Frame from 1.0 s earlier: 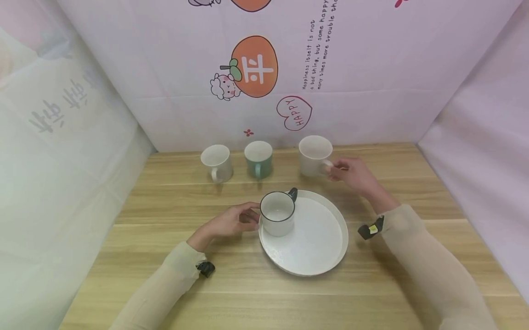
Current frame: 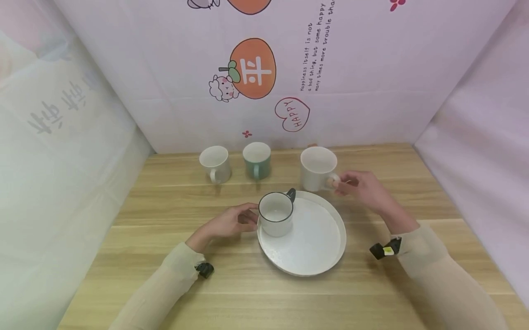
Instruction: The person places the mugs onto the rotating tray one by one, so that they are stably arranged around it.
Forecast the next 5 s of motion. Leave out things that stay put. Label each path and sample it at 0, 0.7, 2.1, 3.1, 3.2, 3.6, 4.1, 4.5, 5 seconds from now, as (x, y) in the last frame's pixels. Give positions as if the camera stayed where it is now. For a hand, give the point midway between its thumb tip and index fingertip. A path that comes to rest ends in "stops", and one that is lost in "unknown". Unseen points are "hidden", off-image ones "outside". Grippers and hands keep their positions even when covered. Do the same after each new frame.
wide white mug: (318, 169) (319, 179) (312, 194) (308, 196) stops
right hand: (339, 185) (342, 195) (340, 210) (334, 213) (333, 212) (331, 208) (333, 202) (334, 201) (335, 195)

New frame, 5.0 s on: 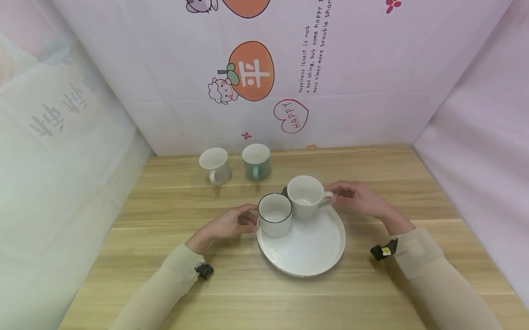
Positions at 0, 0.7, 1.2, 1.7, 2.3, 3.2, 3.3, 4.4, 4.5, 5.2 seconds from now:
left hand: (264, 220) (264, 219) (260, 216) (253, 208) (237, 195) (223, 186) (222, 185) (216, 181) (217, 181) (219, 177)
right hand: (333, 196) (335, 194) (339, 195) (342, 200) (341, 211) stops

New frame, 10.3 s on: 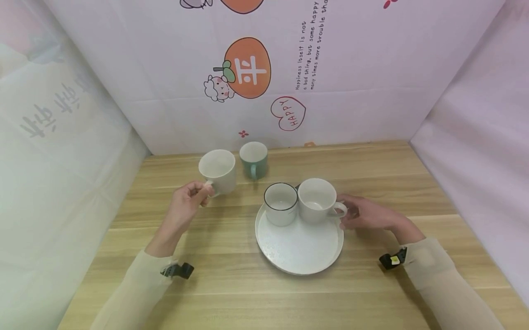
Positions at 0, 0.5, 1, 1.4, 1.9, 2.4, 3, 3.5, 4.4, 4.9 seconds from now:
tapered white mug: (218, 171) (225, 173) (233, 176) (241, 180) (255, 186) (272, 196) (287, 203) (298, 212) (311, 226) (315, 233)
left hand: (217, 191) (221, 194) (228, 199) (233, 203) (245, 212) (260, 220) (273, 229) (282, 236) (292, 247) (297, 253)

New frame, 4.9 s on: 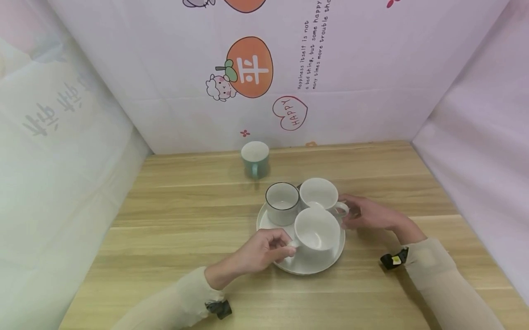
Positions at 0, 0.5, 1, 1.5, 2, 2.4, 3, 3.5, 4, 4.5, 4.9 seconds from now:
tapered white mug: (317, 233) (320, 238) (319, 236) (320, 236) (322, 236) (325, 236) stops
left hand: (298, 253) (302, 256) (304, 254) (297, 252) (302, 257) (310, 263) (317, 269) (317, 267) (301, 249) (283, 232) (267, 218)

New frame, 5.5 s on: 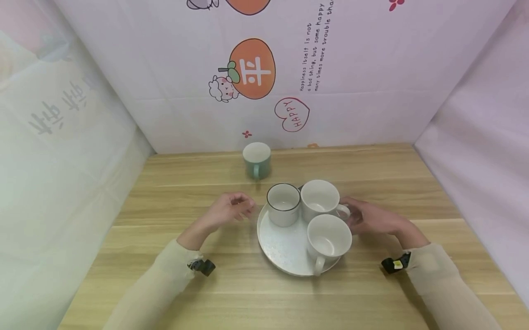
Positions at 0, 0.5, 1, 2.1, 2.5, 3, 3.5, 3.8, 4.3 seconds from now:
left hand: (259, 205) (253, 189) (257, 178) (261, 175) (251, 175) (247, 173) (250, 171) stops

